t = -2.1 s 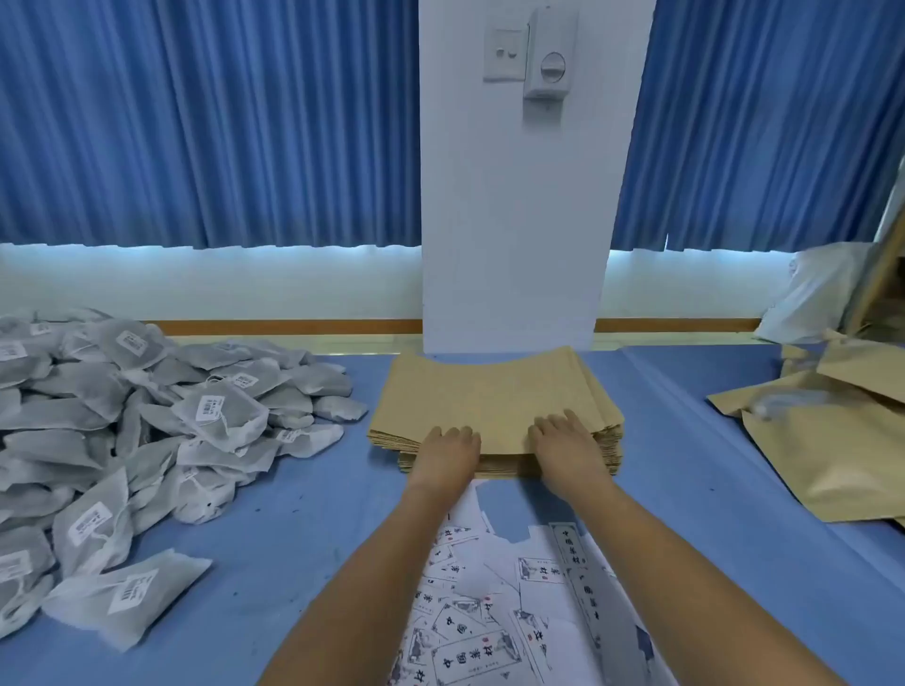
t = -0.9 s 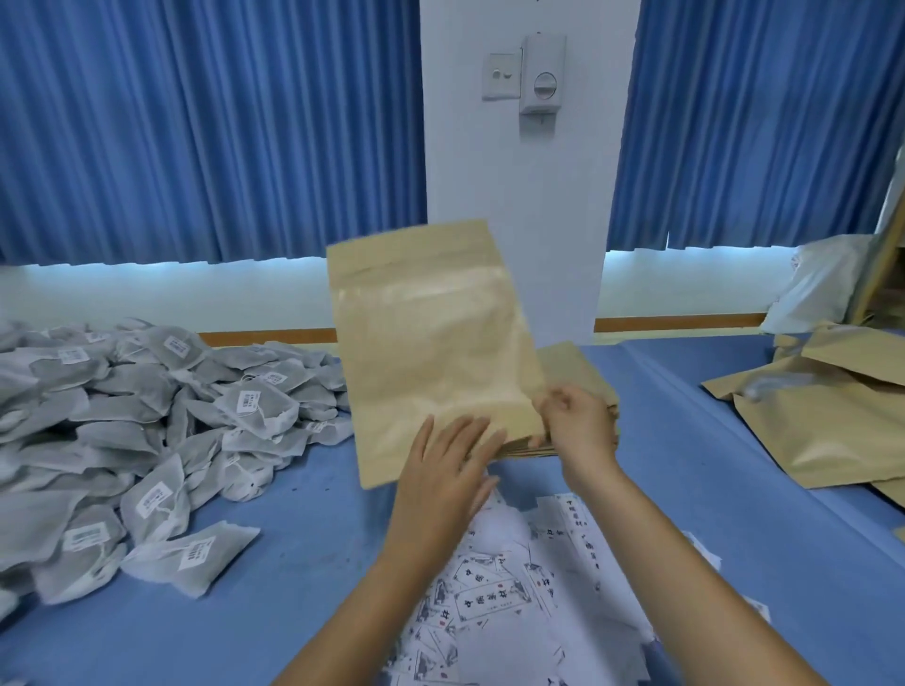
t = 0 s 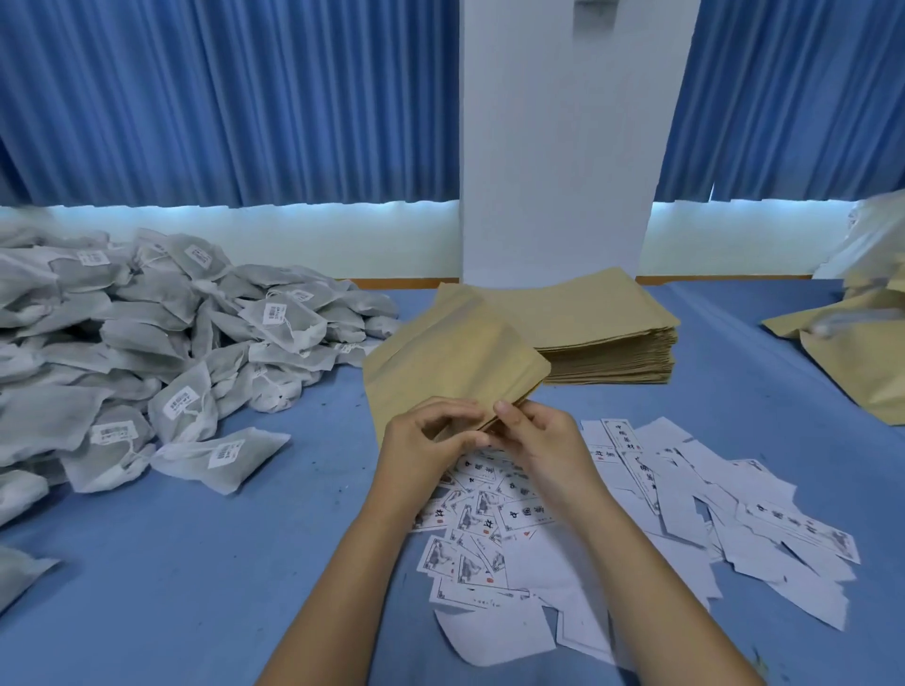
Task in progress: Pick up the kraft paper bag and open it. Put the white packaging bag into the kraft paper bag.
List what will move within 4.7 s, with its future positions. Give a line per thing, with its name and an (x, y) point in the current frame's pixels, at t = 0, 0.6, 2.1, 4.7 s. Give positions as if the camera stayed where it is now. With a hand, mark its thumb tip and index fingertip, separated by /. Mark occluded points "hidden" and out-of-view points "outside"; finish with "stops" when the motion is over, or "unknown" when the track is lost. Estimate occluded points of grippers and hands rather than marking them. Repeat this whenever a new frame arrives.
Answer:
kraft paper bag: (450, 368) (451, 382) (476, 309) (508, 340)
left hand: (489, 436)/(484, 413) (484, 441)/(484, 402) (344, 322)/(369, 308) (519, 408)/(515, 355)
right hand: (496, 400)/(476, 406) (488, 431)/(482, 437) (525, 384)/(503, 357) (500, 400)/(500, 396)

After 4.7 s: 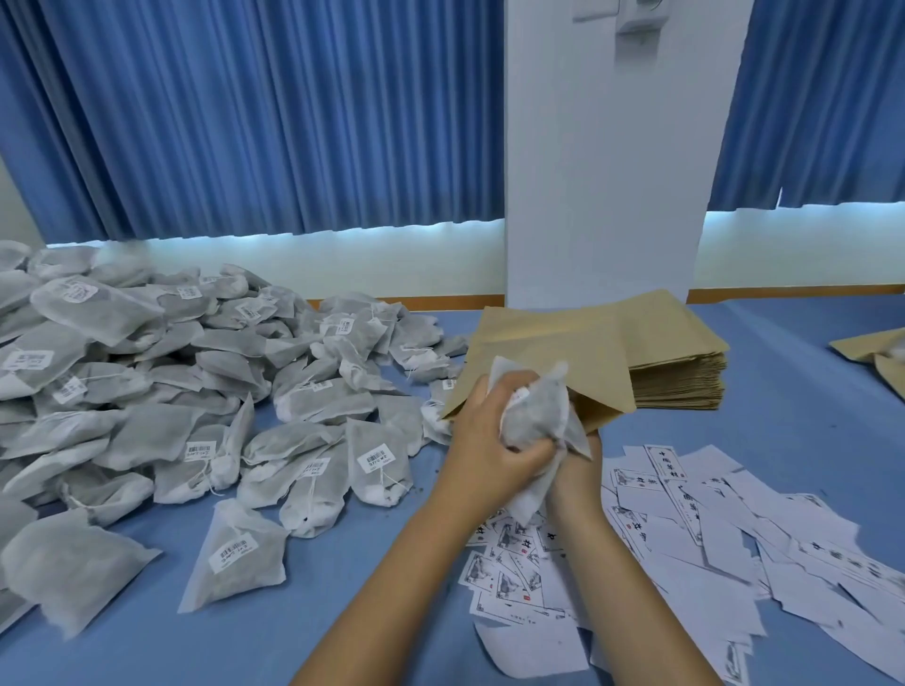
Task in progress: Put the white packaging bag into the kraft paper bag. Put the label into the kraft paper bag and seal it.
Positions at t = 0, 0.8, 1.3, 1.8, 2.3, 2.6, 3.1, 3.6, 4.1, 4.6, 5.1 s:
kraft paper bag: (544, 368) (525, 381) (521, 388) (511, 391) (451, 396) (487, 394) (473, 402) stops
white sachets: (537, 424) (521, 394) (514, 380) (504, 388) hidden hidden hidden hidden hidden hidden hidden
white sachet: (378, 461) (378, 461) (386, 455) (441, 501) hidden hidden hidden hidden hidden hidden hidden
paper label: hidden hidden hidden hidden hidden hidden hidden (611, 423) (480, 440) hidden hidden
left hand: (551, 436)/(548, 386) (503, 379)/(514, 397) (418, 473)/(375, 452) (428, 524)/(436, 497) (468, 391)/(453, 369) (502, 404)/(509, 389) (435, 444)/(455, 389) (428, 447)/(446, 395) (433, 429)/(440, 384) (432, 430)/(440, 385) (480, 461)/(490, 405)
right hand: (537, 425)/(537, 421) (547, 419)/(537, 407) (539, 422)/(530, 413) (530, 433)/(523, 424) (493, 448)/(483, 401) (526, 442)/(507, 423) (636, 491)/(662, 483) (636, 433)/(628, 433) (508, 454)/(498, 446) (468, 459)/(465, 453) (519, 448)/(495, 459)

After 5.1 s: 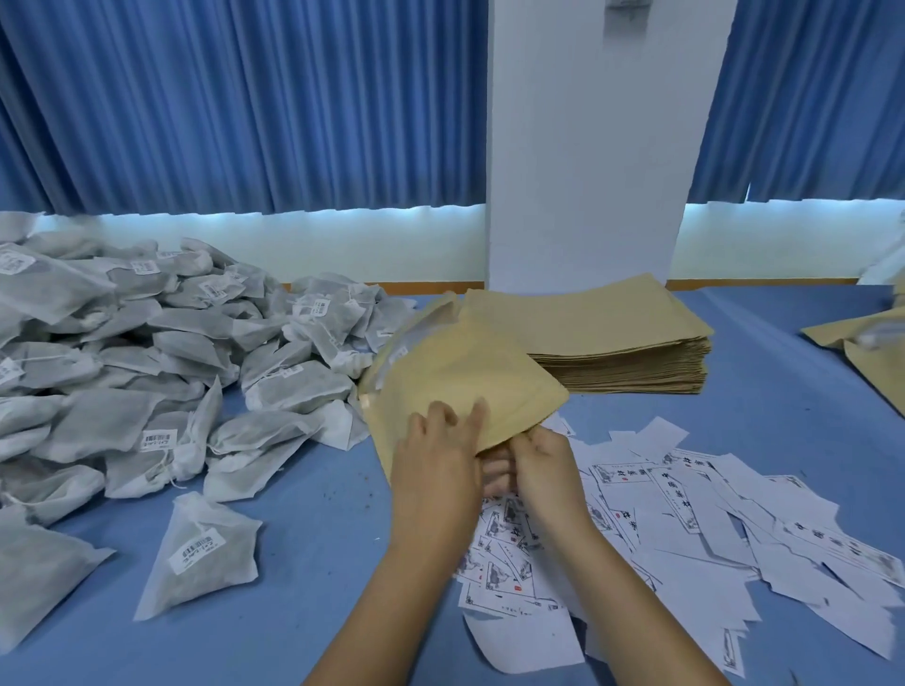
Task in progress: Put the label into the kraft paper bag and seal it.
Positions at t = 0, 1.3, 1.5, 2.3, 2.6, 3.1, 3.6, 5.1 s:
kraft paper bag: (457, 382) (450, 383) (451, 394) (465, 398) (476, 398) (488, 398) (508, 396) (502, 351)
left hand: (468, 446)/(479, 388) (446, 429)/(459, 425) (451, 439)/(458, 434) (441, 431)/(449, 422) (453, 433)/(464, 425) (465, 432)/(481, 425) (484, 445)/(476, 441) (483, 393)/(487, 382)
right hand: (509, 433)/(484, 444) (534, 433)/(533, 434) (532, 436)/(532, 439) (522, 434)/(526, 439) (520, 434)/(527, 437) (489, 445)/(500, 432) (482, 442)/(485, 443) (611, 374)/(597, 370)

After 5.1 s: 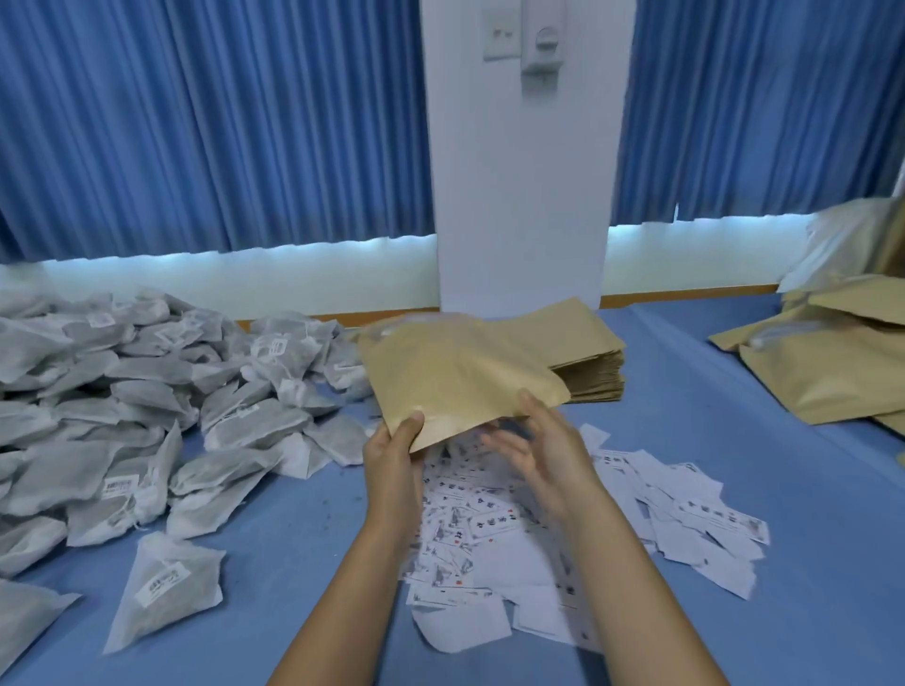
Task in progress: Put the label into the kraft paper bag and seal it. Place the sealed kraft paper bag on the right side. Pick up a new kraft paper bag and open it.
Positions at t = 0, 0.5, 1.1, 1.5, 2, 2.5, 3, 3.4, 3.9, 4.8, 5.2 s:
kraft paper bag: (455, 375) (703, 395) (883, 407) (883, 407) (883, 407) (883, 407) (883, 407) (883, 407) (883, 407) hidden hidden
kraft paper bag: (552, 335) (552, 335) (552, 335) (552, 335) (505, 345) (558, 353) (581, 346) (584, 355) (506, 349) (463, 381) (478, 375)
left hand: (420, 415)/(423, 405) (754, 464)/(760, 459) (823, 443)/(829, 468) (552, 383)/(543, 384) (513, 380)/(520, 361) (512, 373)/(513, 370) (500, 430)/(485, 406) (489, 437)/(496, 425) (489, 419)/(494, 408) (439, 404)/(442, 415) (457, 436)/(468, 383)
right hand: (524, 390)/(516, 387) (856, 482)/(881, 464) (818, 444)/(798, 427) (569, 407)/(563, 392) (536, 420)/(524, 415) (624, 347)/(565, 350) (588, 392)/(590, 371) (570, 383)/(566, 370) (490, 409)/(490, 397) (500, 439)/(481, 439) (504, 430)/(496, 446)

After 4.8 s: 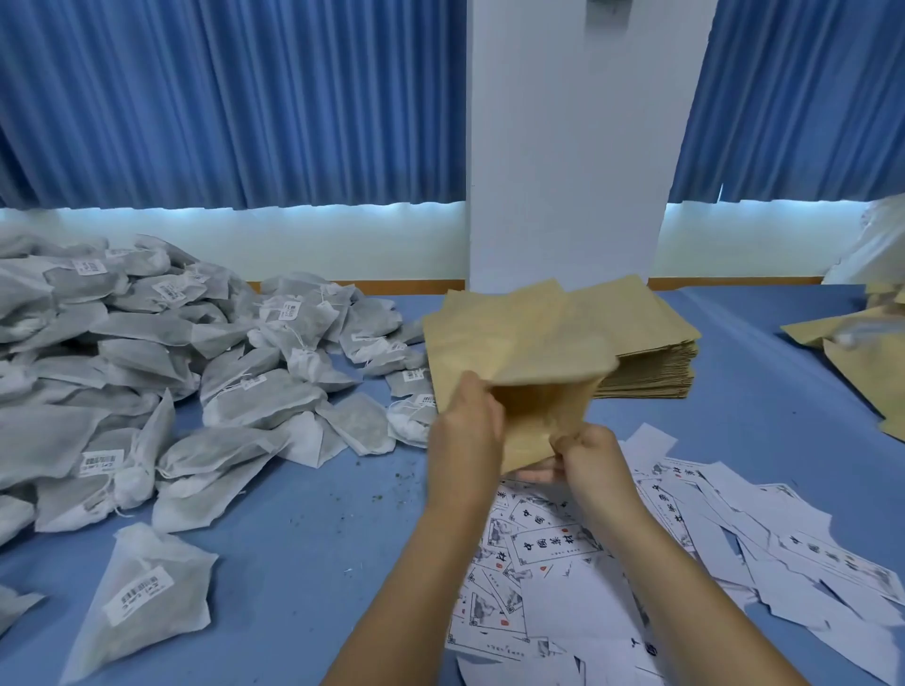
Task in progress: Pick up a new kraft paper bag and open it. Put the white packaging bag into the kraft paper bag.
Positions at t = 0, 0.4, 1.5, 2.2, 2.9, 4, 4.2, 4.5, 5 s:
kraft paper bag: (516, 368) (536, 361) (606, 373) (623, 354) (482, 368) (445, 384) (449, 384) (450, 386) (457, 383)
white sachets: (413, 419) (413, 419) (383, 417) (552, 395) hidden (443, 390) (443, 391) (442, 392) (449, 387)
white sachet: hidden hidden hidden hidden hidden (232, 381) (276, 418) (311, 422) (385, 458)
white sachet with barcode tag: hidden hidden hidden hidden hidden (297, 431) (350, 479) (360, 493) hidden
left hand: (484, 394)/(489, 408) (504, 434)/(522, 371) (410, 436)/(383, 398) (566, 420)/(553, 370) (499, 369)/(477, 352) (270, 390)/(256, 395) (302, 421)/(278, 409) (345, 416)/(304, 409) (425, 504)/(373, 463)
right hand: (553, 439)/(531, 439) (560, 430)/(552, 450) (606, 419)/(597, 419) (595, 404)/(573, 392) (502, 446)/(484, 413) (463, 434)/(454, 425) (464, 436)/(452, 431) (463, 437)/(452, 430) (473, 428)/(461, 420)

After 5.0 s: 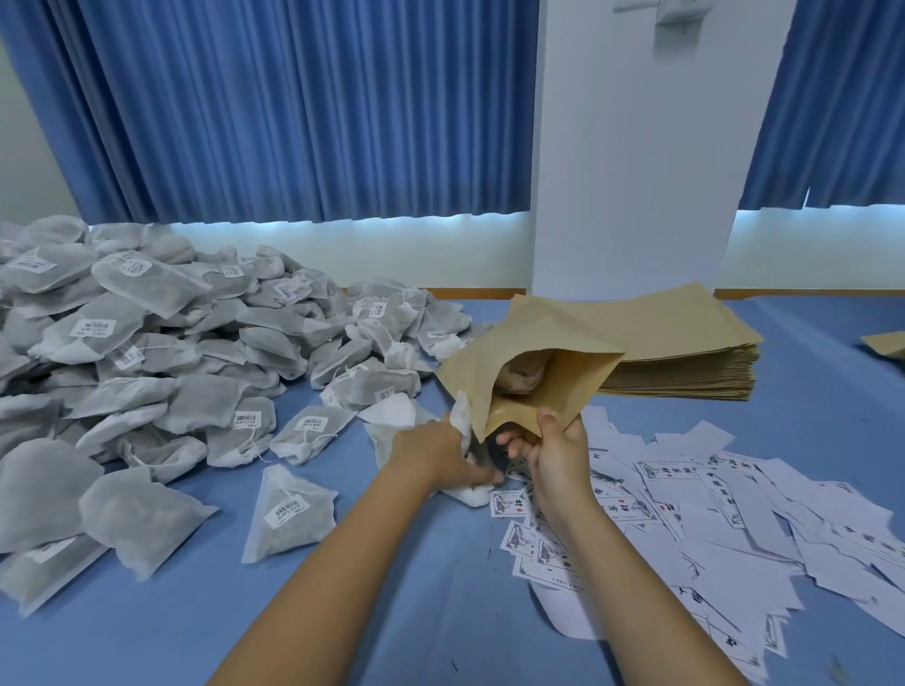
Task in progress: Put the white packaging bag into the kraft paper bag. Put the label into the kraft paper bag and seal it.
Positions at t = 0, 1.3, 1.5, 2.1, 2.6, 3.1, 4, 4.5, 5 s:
kraft paper bag: (530, 368) (562, 362) (519, 360) (523, 366) (531, 371) (535, 376) (537, 394) (526, 334) (526, 388)
white sachet: (464, 431) (500, 384) (507, 376) (514, 380) (529, 393) (528, 391) hidden hidden hidden
paper label: hidden hidden hidden (623, 379) (565, 415) (554, 391) hidden hidden hidden
left hand: (498, 470)/(453, 436) (531, 385)/(542, 340) (468, 408)/(488, 355) (476, 397)/(485, 362) (498, 409)/(510, 371) (495, 408)/(505, 366) (565, 412)/(593, 429) (510, 386)/(525, 372) (493, 414)/(502, 416)
right hand: (543, 407)/(532, 401) (533, 416)/(528, 394) (543, 416)/(528, 394) (634, 382)/(625, 383) (578, 409)/(570, 424) (600, 394)/(603, 445) (592, 402)/(576, 410) (606, 384)/(601, 381) (564, 450)/(567, 447)

